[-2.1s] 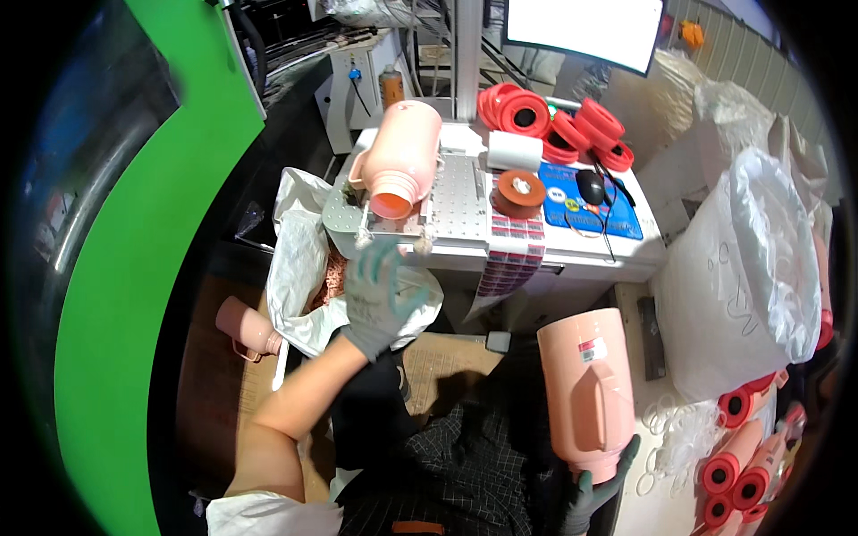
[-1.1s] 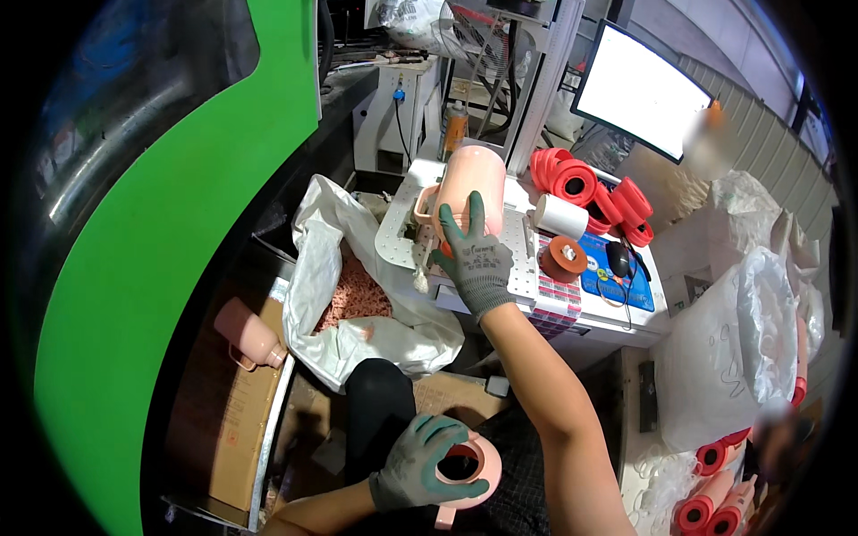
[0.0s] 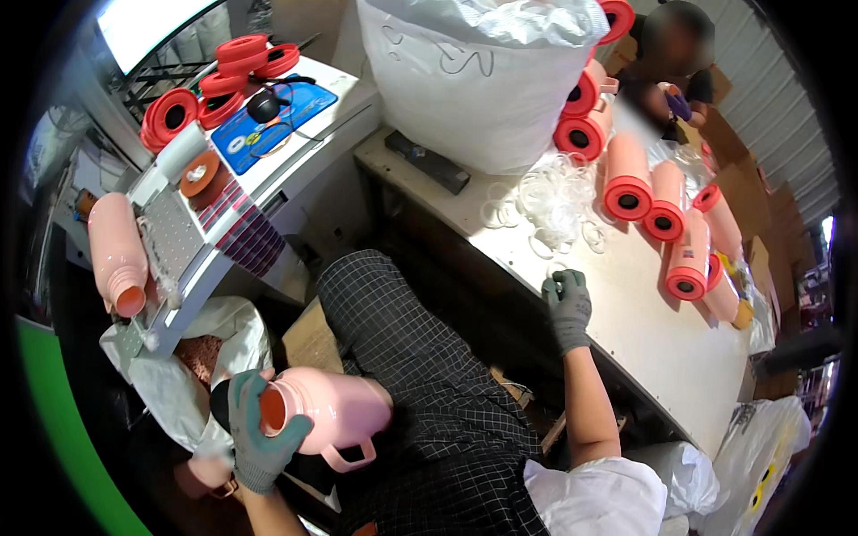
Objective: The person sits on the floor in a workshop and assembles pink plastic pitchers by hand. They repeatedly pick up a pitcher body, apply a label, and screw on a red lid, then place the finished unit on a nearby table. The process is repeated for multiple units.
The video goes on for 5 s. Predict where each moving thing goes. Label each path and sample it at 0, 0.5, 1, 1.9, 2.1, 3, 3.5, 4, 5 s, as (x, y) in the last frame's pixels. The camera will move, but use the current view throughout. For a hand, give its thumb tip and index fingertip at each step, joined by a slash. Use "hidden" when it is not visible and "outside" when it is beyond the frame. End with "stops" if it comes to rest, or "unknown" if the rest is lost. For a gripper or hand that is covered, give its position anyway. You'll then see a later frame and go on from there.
pink plastic pitcher body: (330, 413) (330, 407) (347, 401) (315, 378) (312, 374) (281, 395) (298, 370) (294, 382) (342, 389)
red round screw lid: (241, 50) (241, 50) (241, 50) (237, 51) (241, 50) (229, 97) (312, 259) (337, 336) (437, 348)
red round screw lid: (244, 64) (244, 64) (244, 64) (242, 68) (247, 66) (261, 141) stops
left hand: (299, 426)/(264, 375) (282, 408)/(247, 353) (335, 402)/(299, 354) (332, 405)/(307, 383) (334, 402)/(310, 380) (290, 408)/(247, 386) (248, 413)/(234, 399) (261, 400)/(271, 383) (257, 410)/(252, 394)
right hand: (548, 282)/(555, 278) (570, 285)/(585, 269) (580, 292)/(587, 284) (264, 70)/(243, 34) (263, 68)/(242, 38) (231, 128)/(229, 97) (349, 261)/(339, 228) (380, 381)/(359, 326) (455, 230)/(352, 223)

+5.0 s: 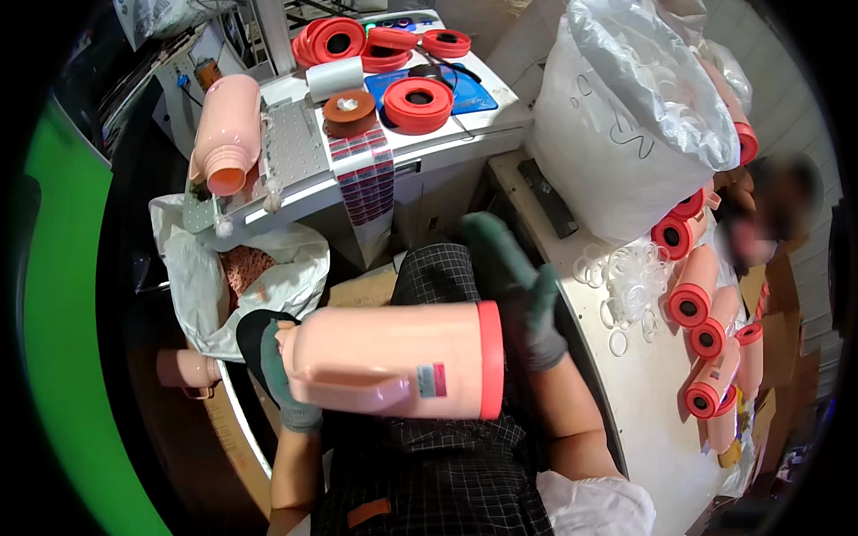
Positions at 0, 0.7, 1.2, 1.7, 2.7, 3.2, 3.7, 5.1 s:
pink plastic pitcher body: (389, 360) (446, 332) (755, 296) (737, 300) hidden hidden (734, 295) (734, 295)
pink plastic pitcher body: (188, 368) (188, 368) (188, 368) (188, 368) (188, 368) (188, 368) (189, 376) (421, 375)
red round screw lid: (491, 360) (537, 309) (728, 334) (731, 324) hidden hidden (729, 320) (729, 320)
left hand: (295, 343)/(296, 327) (338, 348)/(314, 310) (372, 357)/(371, 330) (341, 352)/(340, 338) (367, 344)/(368, 331) (208, 375)/(207, 379) (233, 371)/(226, 359) (451, 393)/(433, 334)
right hand: (579, 267)/(488, 223) (534, 323)/(527, 300) (750, 334)/(741, 330) (706, 275)/(728, 292) (706, 257)/(715, 244) (534, 305)/(550, 276) (465, 348)/(459, 319) (467, 361)/(457, 345)

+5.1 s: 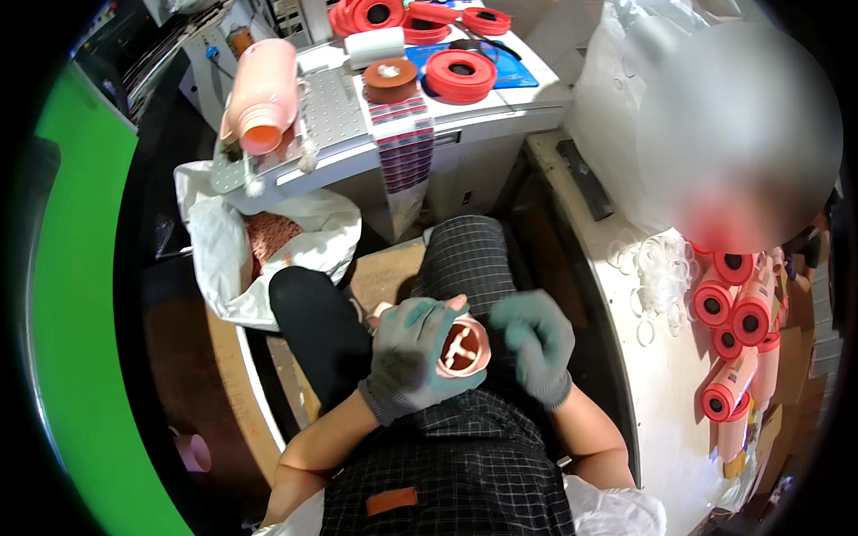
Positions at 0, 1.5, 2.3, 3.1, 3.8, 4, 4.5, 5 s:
pink plastic pitcher body: (449, 343) (328, 327) (344, 345) (412, 326) (398, 340) (403, 341) (397, 340) (403, 345)
white plastic ring: (645, 332) hidden hidden (625, 319) (403, 288) (406, 290) (414, 293) (427, 319)
left hand: (478, 364)/(463, 301) (397, 364)/(365, 306) (403, 384)/(368, 319) (401, 338)/(388, 258) (396, 332)/(380, 312) (402, 315)/(391, 294) (405, 310)/(397, 287) (425, 305)/(424, 277)
right hand: (497, 330)/(488, 312) (379, 362)/(398, 354) (333, 233)/(328, 202) (622, 322)/(625, 320) (391, 341)/(396, 313) (381, 340)/(392, 313) (392, 340)/(405, 324) (419, 361)/(442, 344)

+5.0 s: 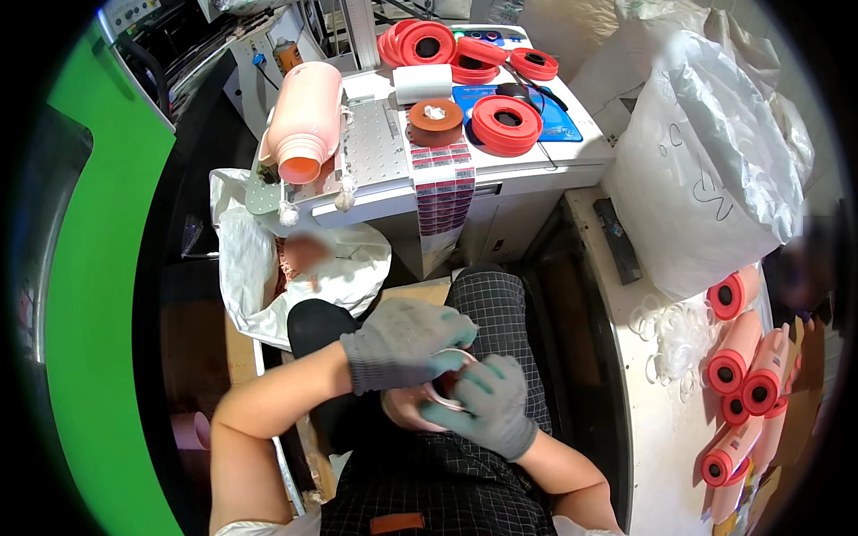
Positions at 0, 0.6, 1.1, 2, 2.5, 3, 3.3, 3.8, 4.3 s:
pink plastic pitcher body: (304, 119) (304, 119) (304, 119) (304, 119) (304, 119) (281, 194) (336, 402) (345, 406) (397, 357)
pink plastic pitcher body: (424, 398) (541, 324) (538, 322) (533, 324) (555, 319) (485, 158) (313, 119) (298, 125) (303, 132)
red and white barcode label: hidden hidden hidden (505, 290) (545, 276) (444, 108) hidden hidden hidden
left hand: (451, 361)/(454, 335) (461, 203)/(444, 178) (455, 172)/(445, 166) (499, 288)/(497, 292) (378, 235)/(351, 200) (302, 273)/(263, 239) (371, 400)/(328, 357) (380, 410)/(343, 368) (352, 427)/(316, 382)
right hand: (436, 412)/(461, 400) (575, 399)/(593, 364) (533, 404)/(590, 361) (516, 409)/(579, 368) (555, 396)/(610, 360) (506, 256)/(562, 193) (323, 191)/(304, 133) (306, 195)/(280, 144) (481, 326)/(464, 323)

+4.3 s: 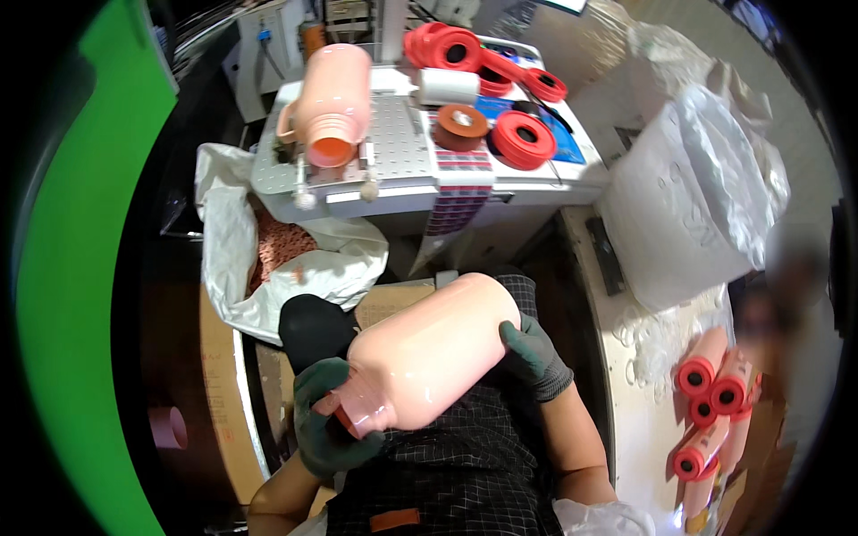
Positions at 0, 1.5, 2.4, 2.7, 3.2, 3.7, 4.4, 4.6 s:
pink plastic pitcher body: (429, 352) (447, 418) (440, 408) (468, 397) (446, 409) (462, 393) (464, 382) (462, 377)
left hand: (372, 426)/(341, 378) (484, 378)/(478, 362) (523, 387)/(519, 371) (424, 318)/(418, 296) (415, 366)/(410, 357) (415, 373)/(420, 354) (423, 385)/(416, 362) (412, 393)/(416, 369)
right hand: (501, 325)/(479, 322) (445, 461)/(436, 438) (430, 444)/(422, 426) (466, 459)/(460, 437) (572, 425)/(593, 406) (672, 423)/(678, 416) (538, 178)/(547, 152) (509, 159)/(517, 136)

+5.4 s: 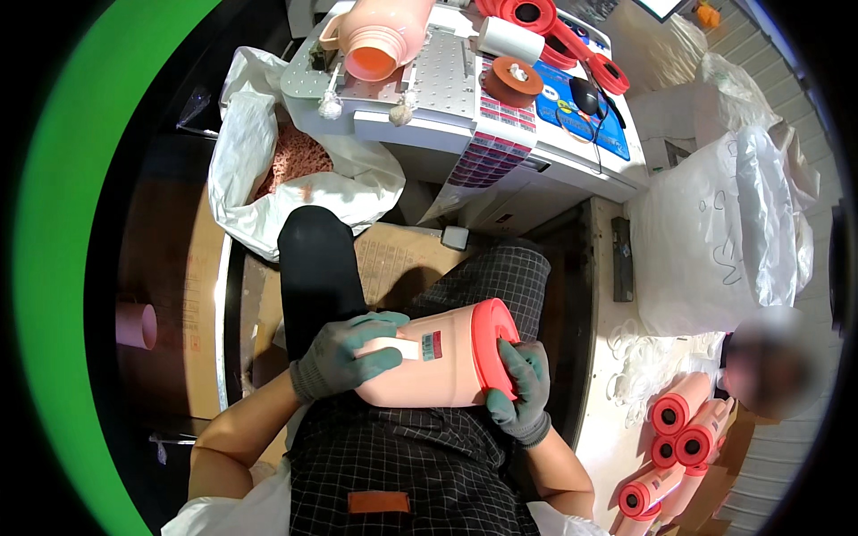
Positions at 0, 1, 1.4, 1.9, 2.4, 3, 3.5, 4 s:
pink plastic pitcher body: (426, 358) (430, 365) (471, 362) (702, 368) hidden hidden hidden hidden
pink plastic pitcher body: (135, 326) (135, 326) (135, 326) (135, 326) (135, 326) (148, 354) (352, 330) (389, 365)
red round screw lid: (497, 351) (493, 361) (546, 365) (669, 379) hidden hidden hidden hidden
left hand: (393, 356)/(401, 339) (386, 390)/(388, 370) (453, 419)/(458, 386) (493, 425)/(526, 394) (211, 280)/(203, 282) (147, 316)/(152, 315) (366, 358)/(366, 339) (485, 392)/(508, 329)
right hand: (478, 392)/(499, 344) (533, 340)/(516, 312) (534, 386)/(543, 365) (659, 396)/(663, 397) (574, 319)/(583, 304) (572, 299)/(577, 284) (553, 280)/(513, 262) (505, 385)/(511, 357)

